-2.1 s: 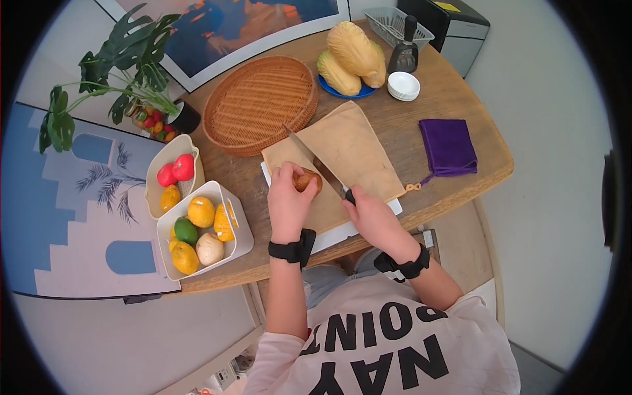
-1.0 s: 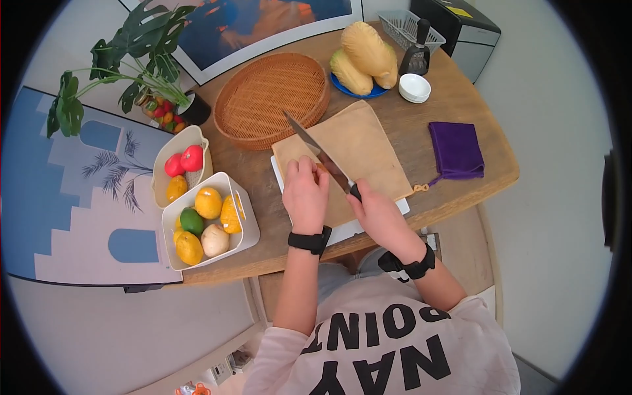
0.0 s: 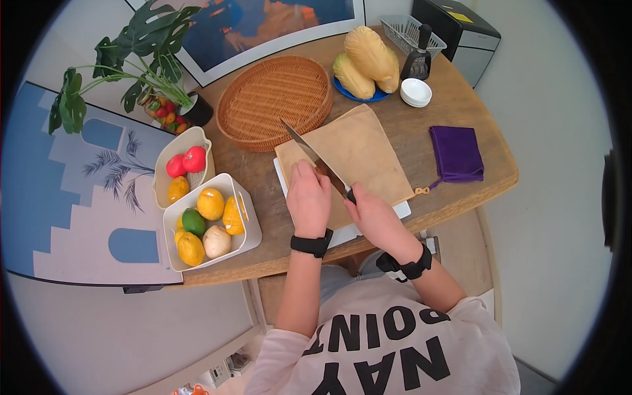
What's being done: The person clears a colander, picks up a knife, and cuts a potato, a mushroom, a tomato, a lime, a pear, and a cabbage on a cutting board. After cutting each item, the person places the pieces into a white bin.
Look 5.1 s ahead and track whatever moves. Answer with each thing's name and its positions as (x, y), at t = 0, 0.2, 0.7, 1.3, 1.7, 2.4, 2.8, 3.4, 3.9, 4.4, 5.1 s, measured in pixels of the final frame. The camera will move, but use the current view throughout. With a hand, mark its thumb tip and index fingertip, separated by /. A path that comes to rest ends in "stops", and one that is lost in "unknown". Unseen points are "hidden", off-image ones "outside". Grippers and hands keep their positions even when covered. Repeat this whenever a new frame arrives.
black-handled kitchen knife: (320, 163) (323, 156) (320, 162) (315, 162) (314, 168) (314, 168) (308, 168) (311, 170) (310, 167) (320, 162) (327, 157)
brown pear: (319, 174) (319, 177) (319, 175) (318, 186) (321, 183) (321, 183) (320, 184) (320, 183) (319, 183) (320, 178) (317, 179)
left hand: (317, 176)/(311, 175) (317, 176)/(310, 175) (318, 176)/(311, 174) (313, 179)/(304, 184) (313, 180)/(306, 182) (310, 181)/(304, 182) (308, 182)/(301, 183) (308, 181)/(302, 182) (307, 179)/(301, 181) (328, 188)/(304, 173) (322, 180)/(308, 171)

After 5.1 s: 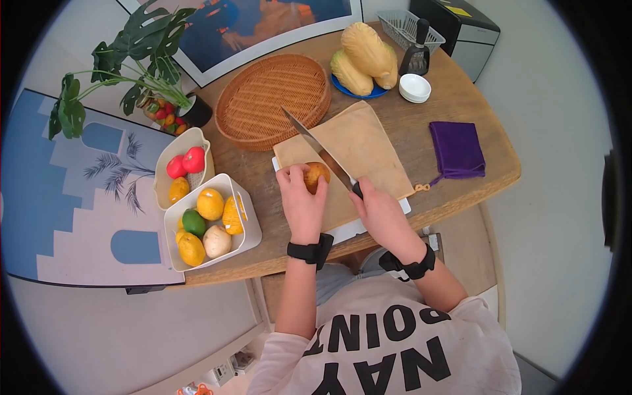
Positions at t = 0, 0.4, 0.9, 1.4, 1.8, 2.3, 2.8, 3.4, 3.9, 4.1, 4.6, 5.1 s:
left hand: (320, 178)/(305, 169) (313, 176)/(306, 169) (314, 174)/(308, 171) (320, 176)/(315, 175) (326, 177)/(319, 176) (335, 180)/(314, 165) (324, 182)/(309, 171) (320, 177)/(314, 176) (324, 180)/(306, 167) (329, 186)/(305, 161) (320, 175)/(305, 164) (316, 174)/(310, 173)

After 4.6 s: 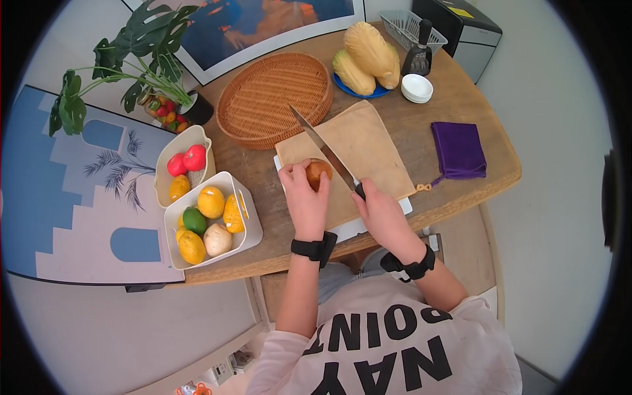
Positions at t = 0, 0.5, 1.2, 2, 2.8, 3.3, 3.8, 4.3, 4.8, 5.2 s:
brown pear: (318, 174) (321, 174) (329, 174) (328, 176) (332, 173) (325, 176) (329, 175) (334, 173) (339, 170) (339, 172)
left hand: (323, 174)/(307, 163) (318, 173)/(313, 172) (327, 178)/(314, 170) (325, 172)/(320, 175) (342, 183)/(320, 159) (330, 181)/(313, 168) (331, 178)/(321, 169) (334, 178)/(327, 177) (340, 175)/(332, 175) (338, 175)/(331, 173)

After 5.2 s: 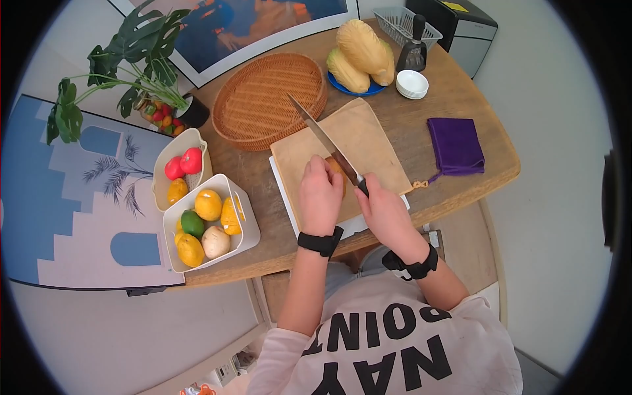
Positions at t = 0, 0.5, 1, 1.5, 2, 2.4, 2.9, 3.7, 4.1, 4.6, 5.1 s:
black-handled kitchen knife: (332, 148) (328, 155) (326, 157) (332, 154) (331, 157) (328, 157) (325, 152) (324, 158) (320, 157) (320, 158) (338, 151)
brown pear: (334, 172) (334, 172) (334, 174) (331, 174) (321, 176) (320, 178) (322, 179) (323, 177) (324, 179) (324, 178) (330, 172)
left hand: (332, 174)/(325, 173) (334, 173)/(326, 172) (327, 176)/(321, 177) (333, 181)/(315, 169) (325, 180)/(307, 166) (324, 180)/(312, 173) (321, 178)/(314, 179) (322, 177)/(316, 179) (322, 177)/(315, 179) (321, 178)/(314, 180) (342, 179)/(316, 158)

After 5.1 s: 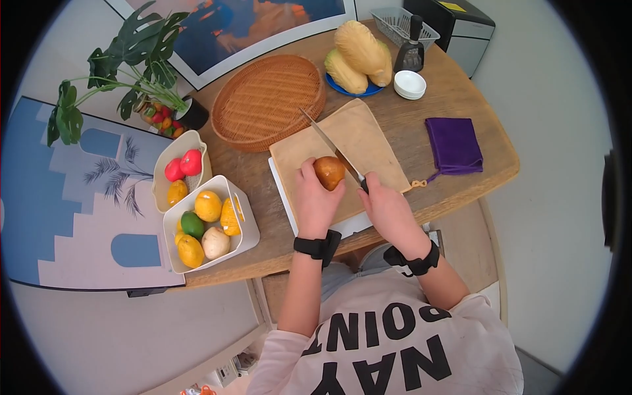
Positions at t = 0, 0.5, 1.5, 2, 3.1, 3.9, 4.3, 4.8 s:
black-handled kitchen knife: (336, 151) (326, 157) (318, 161) (339, 147) (340, 155) (342, 156) (347, 160) (351, 170)
brown pear: (329, 172) (326, 176) (331, 176) (334, 173) (225, 224) (201, 193) (191, 178) (191, 178)
left hand: (340, 179)/(314, 159) (331, 175)/(322, 175) (319, 177)/(310, 174) (338, 183)/(316, 163) (235, 224)/(214, 213) (189, 160)/(167, 144) (366, 45)/(333, 21) (376, 56)/(335, 28)
right hand: (361, 192)/(372, 188) (353, 196)/(363, 192) (351, 200)/(359, 193) (363, 183)/(370, 176) (360, 186)/(369, 182) stops

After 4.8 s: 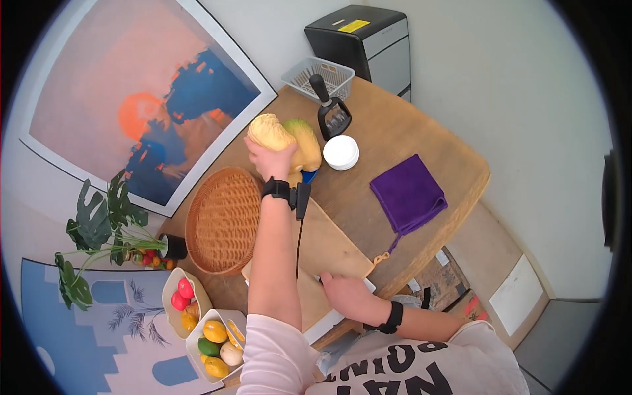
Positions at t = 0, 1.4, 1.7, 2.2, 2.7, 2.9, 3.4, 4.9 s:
black-handled kitchen knife: (310, 276) (293, 265) (297, 251) (293, 279) (275, 285) (275, 291) (275, 293) (265, 296)
pale yellow napa cabbage: (272, 136) (286, 300) (285, 296) (283, 301) (284, 296) (284, 296) (285, 294) (276, 291)
left hand: (292, 147)/(244, 138) (304, 311)/(280, 292) (293, 296)/(278, 285) (290, 297)/(284, 295) (287, 298)/(281, 299) (283, 298)/(278, 301) (292, 311)/(277, 298) (269, 302)/(267, 304)
right hand: (325, 287)/(330, 283) (322, 286)/(330, 279) (331, 286)/(339, 277) (327, 300)/(335, 291) (316, 311)/(322, 303) (315, 310)/(321, 302) (313, 304)/(318, 295) (302, 307)/(305, 299)

